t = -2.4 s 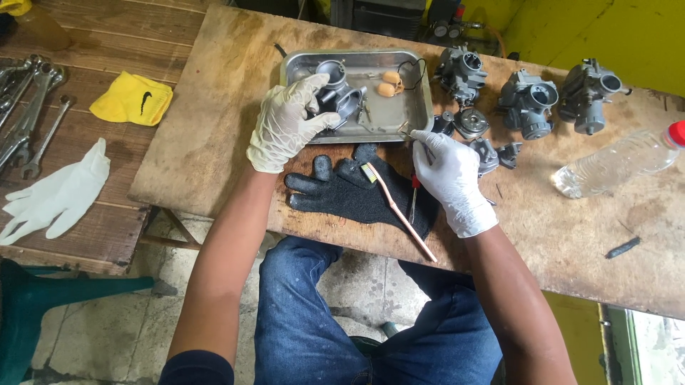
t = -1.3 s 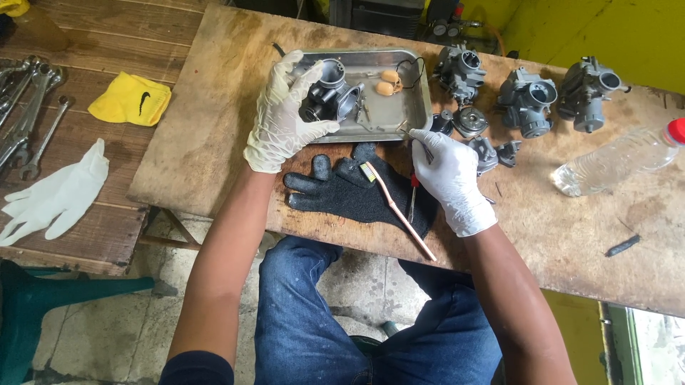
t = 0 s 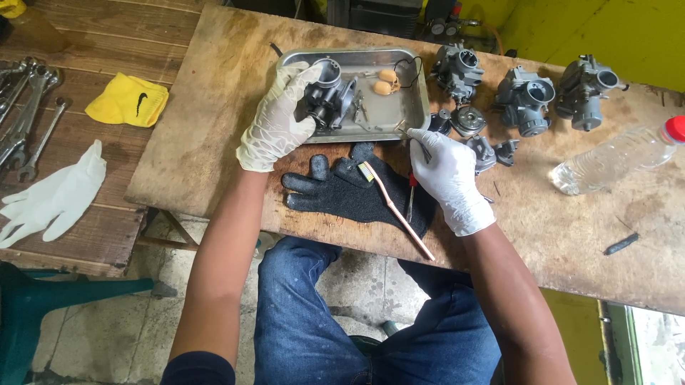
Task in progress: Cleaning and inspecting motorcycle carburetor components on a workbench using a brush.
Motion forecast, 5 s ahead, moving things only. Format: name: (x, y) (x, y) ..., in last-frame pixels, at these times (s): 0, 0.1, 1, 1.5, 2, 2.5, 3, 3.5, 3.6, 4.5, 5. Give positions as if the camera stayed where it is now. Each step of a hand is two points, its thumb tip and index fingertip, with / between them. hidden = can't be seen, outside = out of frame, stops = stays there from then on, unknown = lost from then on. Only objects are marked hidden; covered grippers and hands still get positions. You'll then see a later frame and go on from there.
grey metal carburetor body: (327, 93) (328, 92) (331, 89) (332, 88) (332, 87) (330, 87) (328, 85) (323, 82) (322, 82) (323, 77) (321, 76)
left hand: (311, 115)/(320, 66) (315, 119)/(320, 68) (322, 122)/(320, 72) (323, 118)/(316, 67) (317, 110)/(317, 63) (318, 104)/(305, 57) (312, 99)/(301, 61) (309, 99)/(304, 76) (309, 98)/(303, 75) (311, 95)/(309, 86) (310, 96)/(311, 89)
right hand: (416, 141)/(411, 132) (416, 141)/(411, 132) (416, 143)/(411, 132) (417, 138)/(412, 127) (444, 127)/(432, 109) (416, 110)/(414, 99) (389, 98)/(380, 92) (342, 100)/(335, 97) (340, 99)/(336, 100) (341, 99)/(346, 110) (340, 100)/(341, 106)

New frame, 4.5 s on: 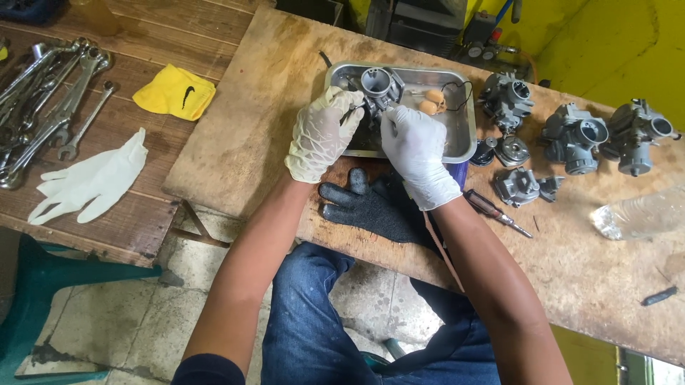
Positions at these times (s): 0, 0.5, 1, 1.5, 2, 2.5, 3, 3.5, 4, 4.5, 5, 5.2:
left hand: (362, 110)/(361, 101) (361, 110)/(363, 104) (361, 110)/(362, 109) stops
right hand: (389, 116)/(393, 128) (387, 117)/(388, 123) (385, 114)/(388, 114) (386, 112)/(389, 112) (388, 113)/(390, 123) (384, 109)/(387, 108) (387, 109)/(387, 112) (382, 108)/(384, 103) (386, 120)/(387, 116) (384, 123)/(386, 124) stops

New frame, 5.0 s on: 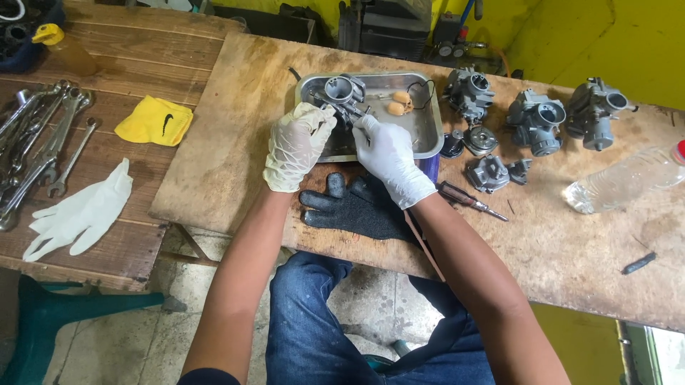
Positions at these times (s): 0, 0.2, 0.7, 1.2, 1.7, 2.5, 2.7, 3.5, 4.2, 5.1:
thin metal cleaning wire: (348, 117) (348, 117) hidden hidden hidden (363, 126) (356, 123) hidden hidden hidden
right hand: (354, 132)/(357, 128) (355, 131)/(358, 127) (357, 128)/(359, 128) (356, 129)/(359, 129) (383, 123)/(383, 119) (368, 133)/(368, 128) (362, 127)/(362, 124) stops

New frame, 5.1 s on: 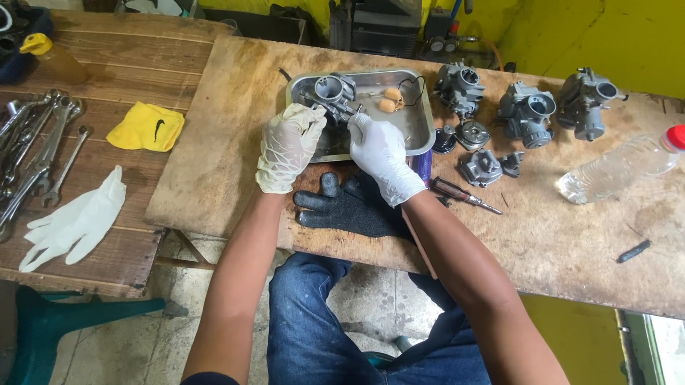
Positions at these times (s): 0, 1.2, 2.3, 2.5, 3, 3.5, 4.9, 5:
pink toothbrush: (411, 230) (411, 230) (411, 230) (411, 230) (406, 218) (413, 182) (366, 143) (371, 145)
thin metal cleaning wire: hidden hidden (368, 186) (368, 205) stops
right hand: (352, 127)/(352, 126) (347, 129)/(345, 122) (382, 192)/(376, 185) (385, 197)/(383, 187) (404, 229)/(419, 229) (417, 192)/(427, 197) (371, 150)/(372, 152) (376, 154)/(375, 154)

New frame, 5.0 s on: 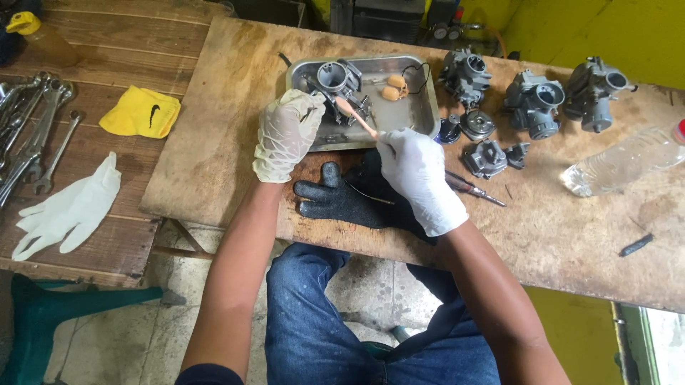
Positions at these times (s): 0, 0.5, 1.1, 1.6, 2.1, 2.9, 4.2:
pink toothbrush: (375, 134) (376, 137) (377, 134) (431, 136) (425, 138) stops
left hand: (321, 107)/(323, 104) (322, 108)/(324, 104) (321, 107)/(323, 106) (321, 107)/(322, 106) (318, 107)/(320, 100) (315, 102)/(314, 93) (317, 108)/(308, 84)
right hand: (379, 143)/(378, 143) (379, 146)/(378, 146) (383, 147)/(382, 144) (426, 139)/(435, 135) (395, 162)/(401, 157) (360, 108)/(367, 101) (354, 115)/(358, 114)

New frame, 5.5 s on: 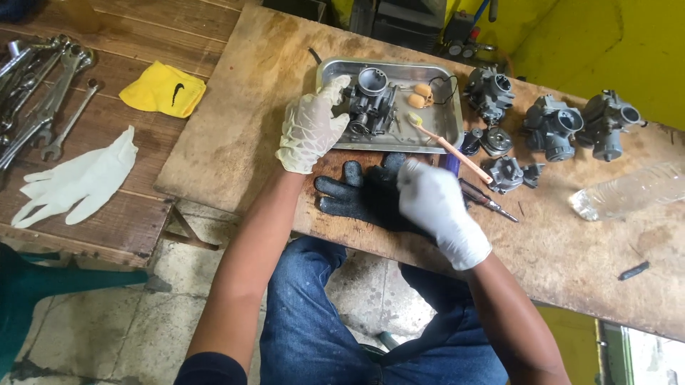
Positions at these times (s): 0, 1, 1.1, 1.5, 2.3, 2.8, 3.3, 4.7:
grey metal carburetor body: (369, 102) (409, 88) (423, 120) (398, 189) (406, 194) (417, 204) (408, 190) (407, 194)
left hand: (348, 116)/(345, 92) (329, 95)/(334, 56) (331, 97)/(338, 60) (335, 106)/(351, 83) (393, 178)/(403, 166) (395, 204)/(395, 194) (379, 187)/(374, 192) (375, 184)/(365, 195)
right hand: (405, 187)/(405, 182) (409, 84)/(414, 66) (416, 120)/(420, 115) (377, 191)/(390, 179) (399, 198)/(406, 166) (418, 189)/(431, 173) (460, 230)/(455, 215) (410, 220)/(409, 221)

